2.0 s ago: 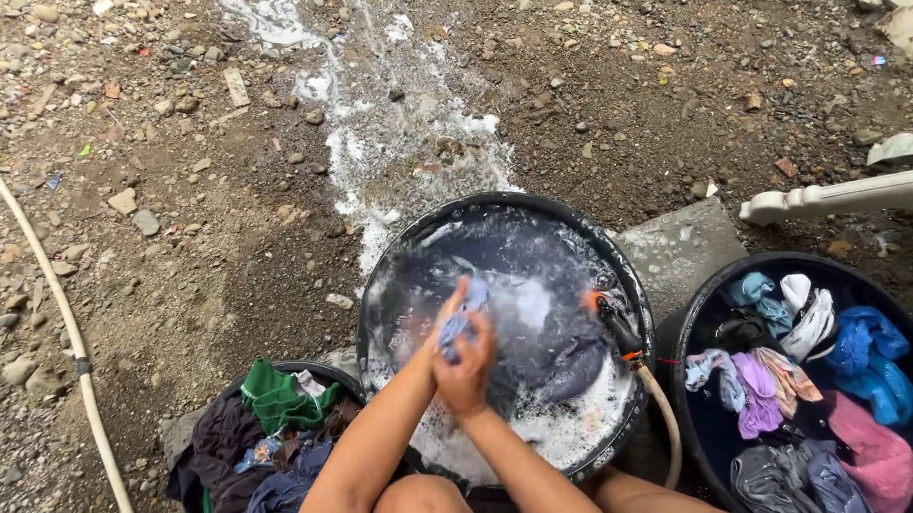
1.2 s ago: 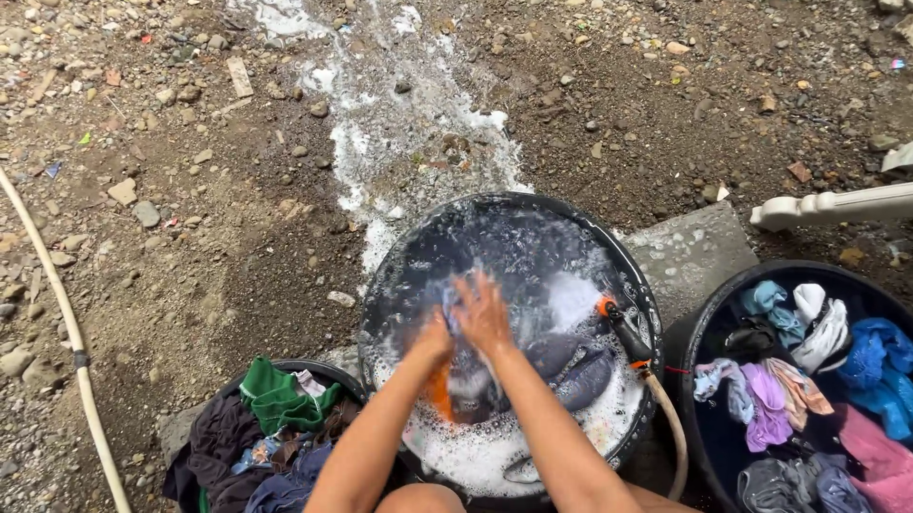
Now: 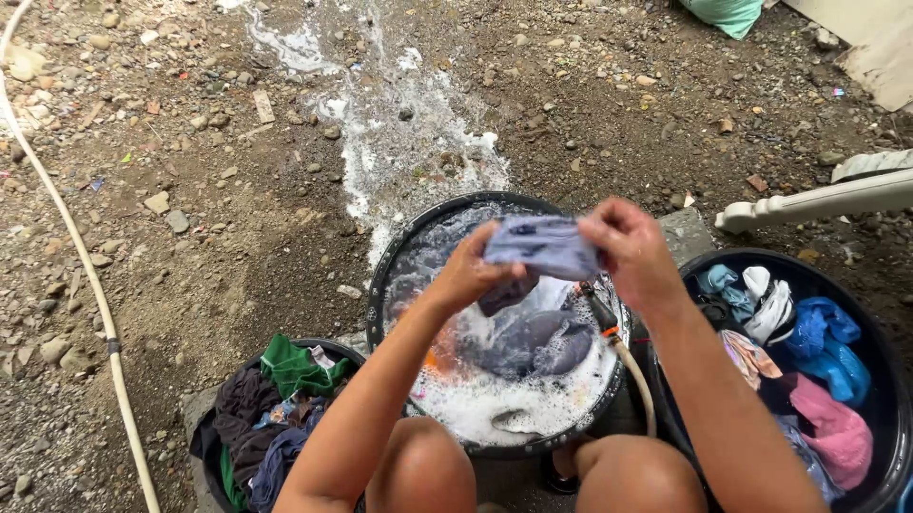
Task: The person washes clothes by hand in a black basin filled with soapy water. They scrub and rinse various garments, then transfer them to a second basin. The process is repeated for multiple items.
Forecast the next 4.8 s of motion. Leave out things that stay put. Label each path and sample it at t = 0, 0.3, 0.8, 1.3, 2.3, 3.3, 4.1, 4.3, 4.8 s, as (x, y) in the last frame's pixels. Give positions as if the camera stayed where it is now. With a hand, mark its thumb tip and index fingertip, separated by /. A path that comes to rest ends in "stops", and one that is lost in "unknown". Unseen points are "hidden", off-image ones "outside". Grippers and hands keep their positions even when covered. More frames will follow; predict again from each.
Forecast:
blue-gray garment: (539, 251) (549, 275) (557, 321) (608, 334) (690, 356) stops
small lavender-white cloth: (551, 294) (551, 294) (551, 294) (551, 294) (533, 264) (462, 300) (461, 307) (463, 285) (511, 277)
left hand: (529, 269)/(520, 241) (565, 245)/(560, 234) (584, 264)/(594, 235) (550, 252)/(548, 237) (436, 347)/(445, 307) (460, 280)/(484, 291) (437, 337)/(426, 302) (472, 323)/(466, 272) (534, 287)/(522, 263)
right hand: (585, 224)/(593, 229) (591, 276)/(560, 234) (532, 319)/(529, 289) (525, 302)/(532, 302) (481, 302)/(488, 270) (450, 320)/(455, 318) (476, 325)/(490, 297) (470, 310)/(471, 282) (564, 262)/(535, 272)

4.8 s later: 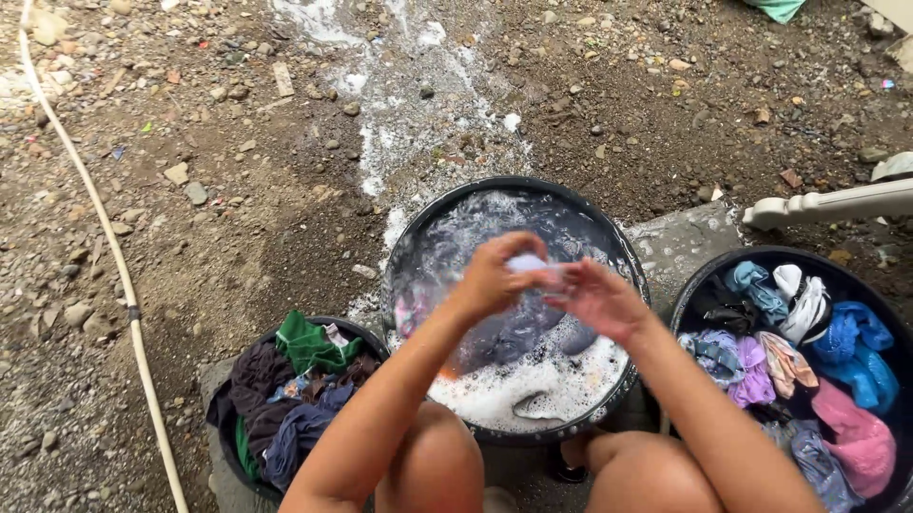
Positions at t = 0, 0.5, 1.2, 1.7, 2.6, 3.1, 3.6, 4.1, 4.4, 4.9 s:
small lavender-white cloth: (531, 268) hidden hidden hidden (705, 334) stops
orange garment: (448, 366) (448, 366) (448, 366) (454, 291) (460, 250) (481, 253) (478, 277) (475, 261) (477, 279) (455, 282)
left hand: (553, 279)/(542, 254) (596, 278)/(620, 242) (569, 248)/(536, 215) (430, 310)/(424, 288) (467, 240)/(482, 261) (471, 281)/(477, 265) (478, 305)/(488, 284) (482, 270)/(493, 275) (475, 284)/(488, 294) (466, 318)/(453, 298)
right hand: (586, 255)/(555, 264) (539, 308)/(529, 293) (546, 296)/(544, 261) (643, 284)/(655, 267) (449, 287)/(465, 277) (523, 229)/(538, 231) (495, 286)/(509, 260) (439, 302)/(448, 306) (503, 254)/(505, 258) (490, 304)/(493, 272)

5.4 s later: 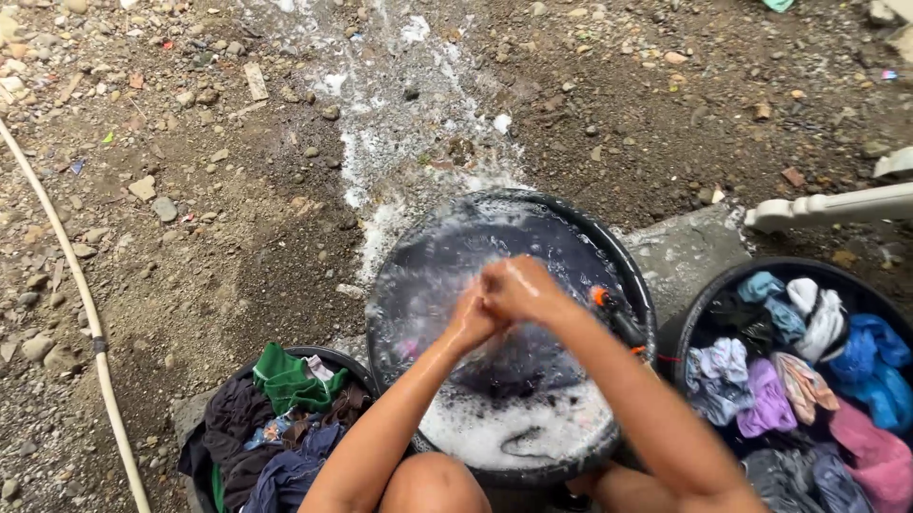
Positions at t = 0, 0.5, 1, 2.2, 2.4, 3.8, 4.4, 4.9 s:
orange garment: (503, 318) (587, 305) (601, 320) (645, 316) hidden (737, 383) stops
pink and blue patterned garment: hidden hidden hidden (474, 320) (464, 306) (467, 309) (472, 320) (503, 293)
left hand: (516, 315)/(505, 278) (571, 327)/(567, 288) (565, 278)/(565, 278) (486, 292)/(477, 271) (455, 343)/(446, 308) (450, 279)/(463, 291) (457, 321)/(433, 278) (511, 315)/(498, 274)
right hand: (488, 300)/(489, 289) (630, 279)/(609, 277) (635, 275)/(624, 273) (647, 327)/(645, 318) (720, 332)/(724, 329) (489, 263)/(498, 271) (493, 318)/(499, 308) (535, 279)/(515, 273)

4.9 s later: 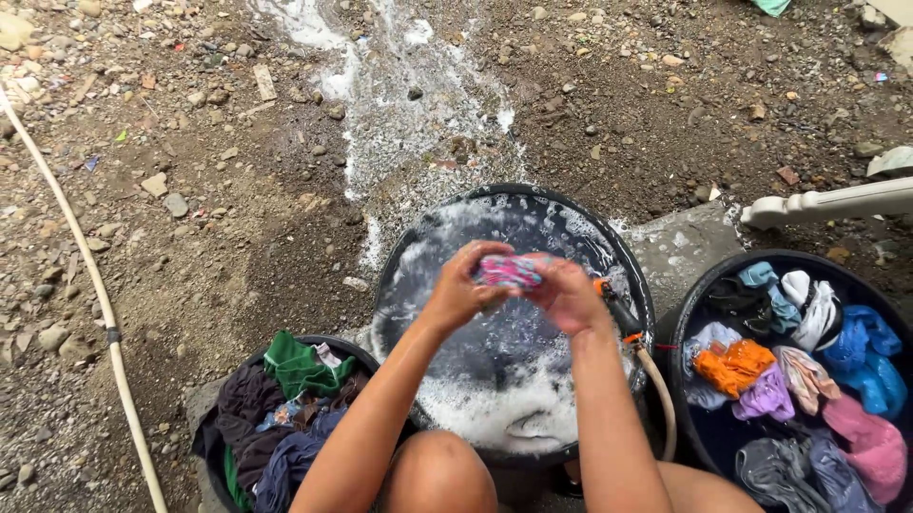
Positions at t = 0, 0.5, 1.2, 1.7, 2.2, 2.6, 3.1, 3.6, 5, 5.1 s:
pink and blue patterned garment: (509, 272) (526, 326) (607, 273) (741, 359) stops
dark gray-purple garment: (564, 332) (564, 332) (564, 332) (538, 335) (491, 317) (497, 329) (482, 291) (548, 265) (479, 317) (469, 299)
left hand: (517, 293)/(505, 255) (575, 263)/(591, 240) (575, 263)/(555, 246) (545, 328)/(531, 308) (461, 301)/(461, 281) (461, 334)/(483, 306) (496, 309)/(494, 268) (514, 286)/(485, 242) (504, 291)/(506, 278) (488, 261)/(475, 251)
right hand: (539, 261)/(520, 255) (502, 280)/(501, 288) (591, 293)/(592, 274) (640, 327)/(643, 293) (520, 291)/(519, 268) (520, 320)/(520, 295) (489, 285)/(488, 269) (654, 277)/(628, 257) (460, 352)/(466, 352) (467, 332)/(459, 331)

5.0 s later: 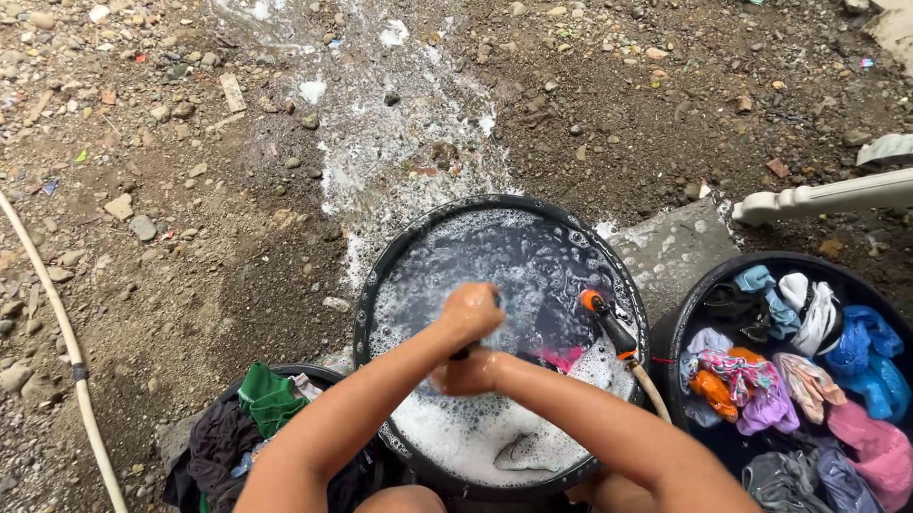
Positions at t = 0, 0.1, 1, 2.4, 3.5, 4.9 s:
dark gray-purple garment: (468, 342) (457, 324) (506, 330) (748, 345) (765, 445) (765, 445)
hot pink garment: (561, 358) (561, 358) (561, 358) (541, 355) (470, 331) (471, 298)
left hand: (494, 314)/(495, 299) (476, 281)/(462, 270) (522, 328)/(511, 314) (513, 353)/(512, 340) (485, 293)/(493, 290) (474, 299)/(461, 279)
right hand: (450, 378)/(456, 379) (456, 360)/(448, 359) (538, 306)/(518, 299) (728, 349)/(753, 326) (466, 276)/(469, 287) (486, 297)/(476, 289)

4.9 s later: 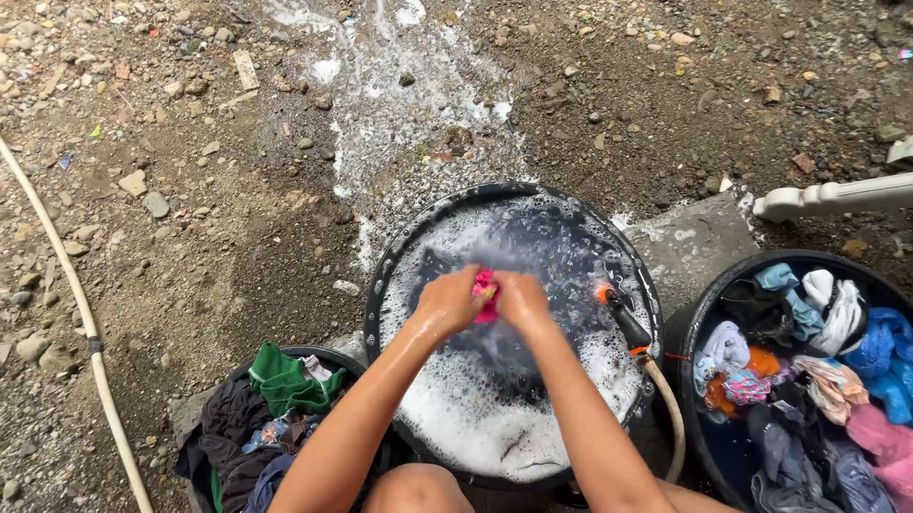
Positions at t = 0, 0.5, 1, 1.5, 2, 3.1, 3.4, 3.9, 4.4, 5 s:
hot pink garment: (485, 294) (490, 323) (532, 267) (581, 321) (585, 277) (756, 361) stops
black underwear with lettered waistband: hidden hidden hidden hidden hidden (473, 314) (479, 299) (485, 327) (512, 328) (471, 322)
left hand: (488, 295)/(475, 273) (497, 318)/(488, 246) (548, 268)/(546, 237) (619, 295)/(651, 279) (615, 278)/(596, 236) (449, 284)/(421, 237) (455, 312)/(416, 288) (422, 327)/(425, 321) (391, 324)/(422, 312) (452, 345)/(453, 322)
right hand: (499, 292)/(489, 283) (480, 306)/(477, 299) (575, 297)/(560, 255) (545, 313)/(552, 307) (556, 315)/(554, 298) (521, 349)/(509, 327) (518, 289)/(537, 274) (531, 314)/(543, 307) (666, 309)/(632, 297) (504, 329)/(497, 294)

